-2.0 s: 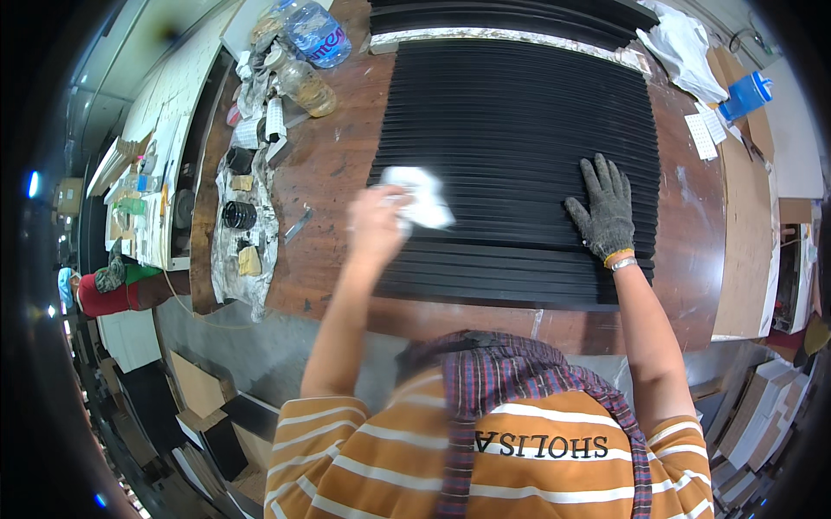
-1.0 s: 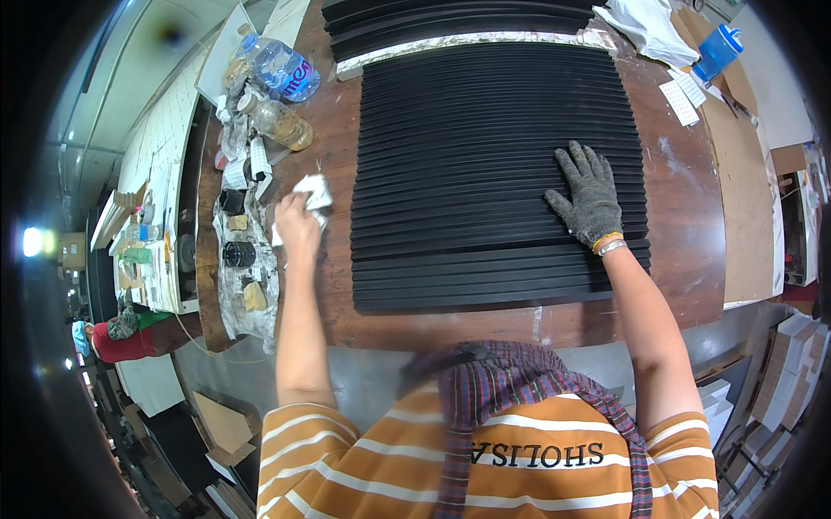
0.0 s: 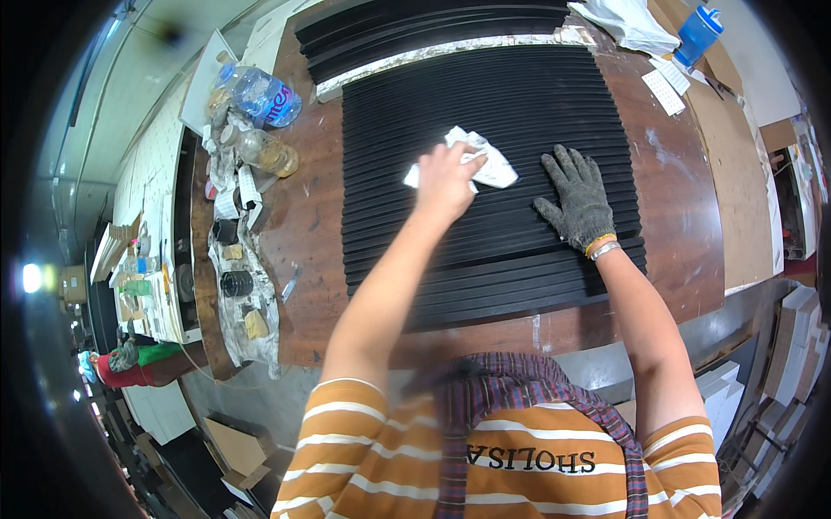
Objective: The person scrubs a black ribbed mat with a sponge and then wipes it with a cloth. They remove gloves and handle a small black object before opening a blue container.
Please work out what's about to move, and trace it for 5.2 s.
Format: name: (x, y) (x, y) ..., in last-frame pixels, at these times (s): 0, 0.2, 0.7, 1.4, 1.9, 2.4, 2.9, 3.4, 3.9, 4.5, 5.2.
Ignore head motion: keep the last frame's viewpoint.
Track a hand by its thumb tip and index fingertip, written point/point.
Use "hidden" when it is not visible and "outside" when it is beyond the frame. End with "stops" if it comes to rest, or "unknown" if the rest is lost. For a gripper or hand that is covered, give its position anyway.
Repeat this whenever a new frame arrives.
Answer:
white cloth: (473, 160) (343, 194) (343, 162) (390, 208) (466, 249) (548, 253) (461, 256) (496, 251) (592, 204) (557, 107) (598, 86)
grey work glove with yellow cuff: (578, 202) (577, 205) (577, 202) (576, 199) (594, 214) (597, 283) (592, 274) (625, 278) (613, 277) (618, 288) (623, 290)
left hand: (448, 180)/(465, 165) (346, 192)/(354, 185) (350, 168)/(356, 157) (375, 224)/(392, 215) (438, 269)/(458, 258) (528, 301)/(549, 271) (435, 304)/(438, 284) (509, 291)/(527, 265) (595, 214)/(605, 191) (560, 118)/(566, 109) (584, 85)/(587, 74)

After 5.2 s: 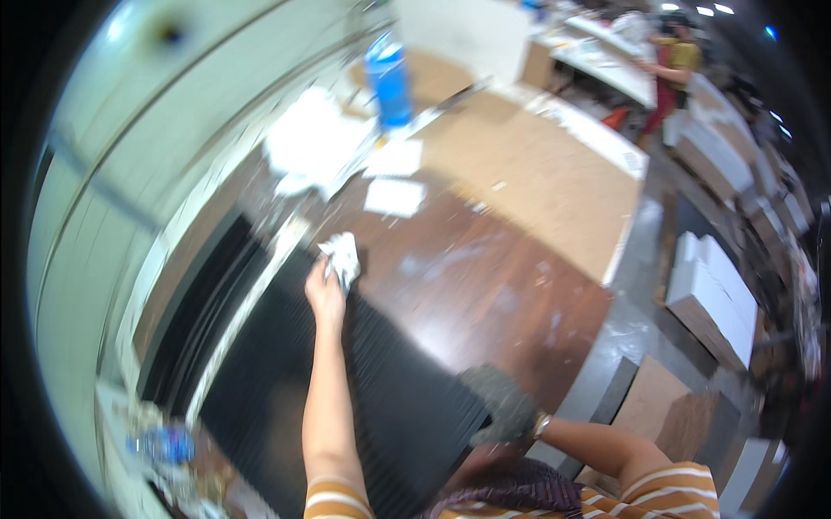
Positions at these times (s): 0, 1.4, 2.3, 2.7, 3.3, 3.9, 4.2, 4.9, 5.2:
white cloth: (341, 258) (359, 402) stops
grey work glove with yellow cuff: (500, 405) (475, 496) outside (519, 402) (532, 369) stops
left hand: (328, 275)/(325, 259) (462, 506)/(452, 475) outside (537, 418)/(524, 410) (557, 414)/(556, 389) (571, 388)/(565, 373) (562, 416)/(555, 406) (618, 411)/(606, 417) (618, 429)/(611, 433)
right hand: (475, 432)/(463, 378) (485, 518)/(474, 489) outside outside unknown

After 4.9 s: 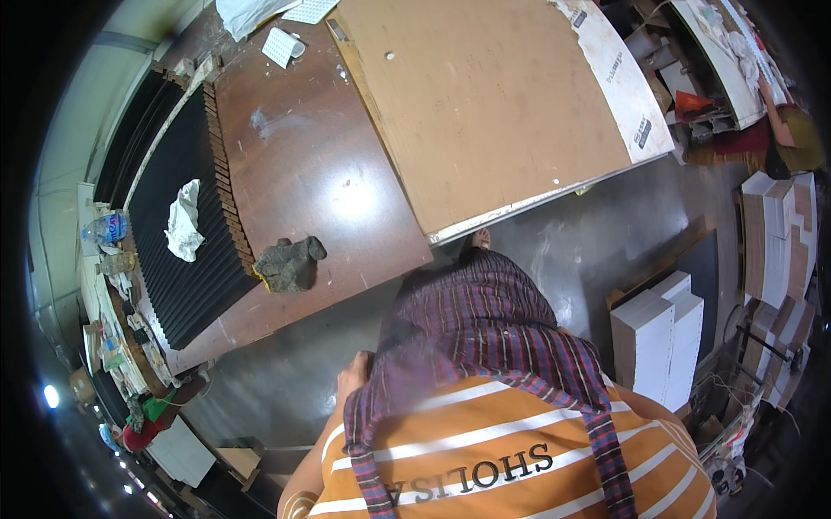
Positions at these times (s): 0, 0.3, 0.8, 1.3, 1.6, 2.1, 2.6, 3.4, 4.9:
black waist bag with buckle strap: hidden hidden (364, 293) (391, 245) (387, 240) (384, 236) (399, 243) (402, 277) (423, 283)
left hand: (377, 369)/(369, 362) (350, 384)/(348, 380) (331, 294)/(345, 297) (368, 270)/(361, 256) (392, 271)/(367, 227) (377, 242)/(375, 227) (387, 251)/(393, 245) (381, 266)/(402, 292) (418, 292)/(419, 264)
right hand: (541, 352)/(539, 336) (564, 366)/(559, 357) (481, 333)/(483, 317) (400, 261)/(405, 255) (398, 256)/(401, 241) (390, 260)/(413, 255) (408, 269)/(434, 269) (416, 269)/(423, 278) (430, 292)/(427, 284)

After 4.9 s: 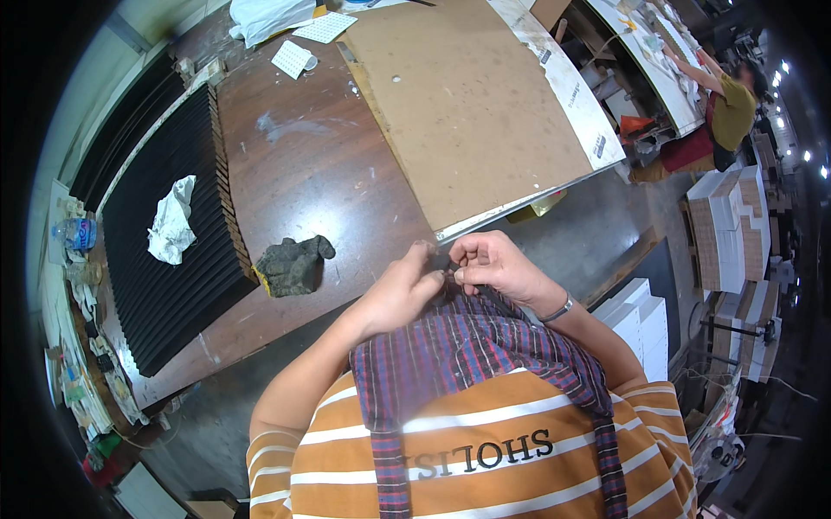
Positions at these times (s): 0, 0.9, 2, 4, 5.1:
black waist bag with buckle strap: (444, 266) (448, 267) (414, 262) (449, 274) (474, 246)
left hand: (439, 275)/(434, 254) (434, 271)/(440, 255) (411, 259)/(411, 255) (430, 306)/(430, 272) (487, 263)/(465, 268)
right hand: (455, 270)/(449, 264) (458, 269)/(454, 261) (429, 282)/(432, 277) (460, 286)/(457, 302) (494, 247)/(465, 235)

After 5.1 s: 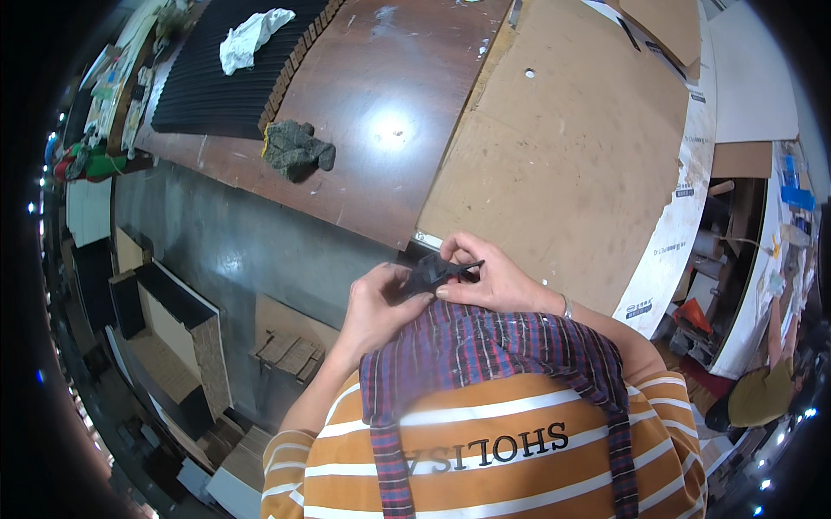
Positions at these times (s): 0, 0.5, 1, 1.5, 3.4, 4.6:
black waist bag with buckle strap: (430, 275) (426, 286) (413, 299) (410, 311) (617, 254) (564, 277)
left hand: (426, 298)/(410, 281) (412, 319)/(399, 301) (413, 319)/(407, 297) (411, 331)/(408, 308) (375, 406)/(376, 413) (424, 171)/(418, 154)
right hand: (435, 296)/(431, 260) (428, 300)/(423, 275) (430, 308)/(408, 285) (432, 321)/(424, 300) unknown

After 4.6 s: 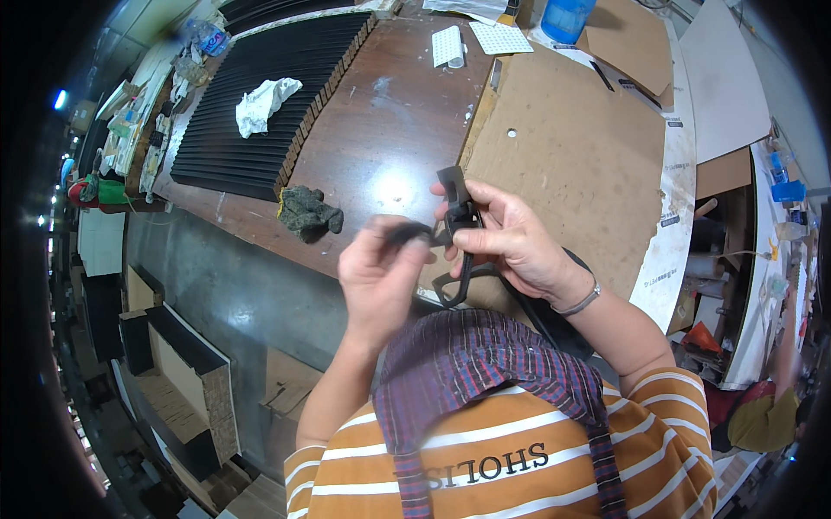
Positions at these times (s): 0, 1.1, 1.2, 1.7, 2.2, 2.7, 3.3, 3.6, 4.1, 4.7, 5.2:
black waist bag with buckle strap: (539, 315) (548, 322) (552, 324) (552, 320) (561, 321) (558, 330) (554, 333) stops
left hand: (415, 235)/(409, 221) (393, 238)/(396, 226) (394, 231)/(398, 222) (393, 216)/(395, 212) (377, 216)/(374, 214) (375, 229)/(380, 212) (364, 230)/(367, 213) (382, 236)/(383, 212) (377, 221)/(375, 206) (389, 225)/(386, 214) (412, 245)/(409, 203)
right hand: (461, 229)/(435, 195) (440, 230)/(427, 160) (425, 251)/(407, 188) (426, 220)/(430, 216) (436, 246)/(439, 225) (447, 270)/(413, 189) (470, 271)/(392, 214) (436, 220)/(420, 204) (418, 257)/(416, 240) (431, 247)/(427, 264) (444, 204)/(432, 224)

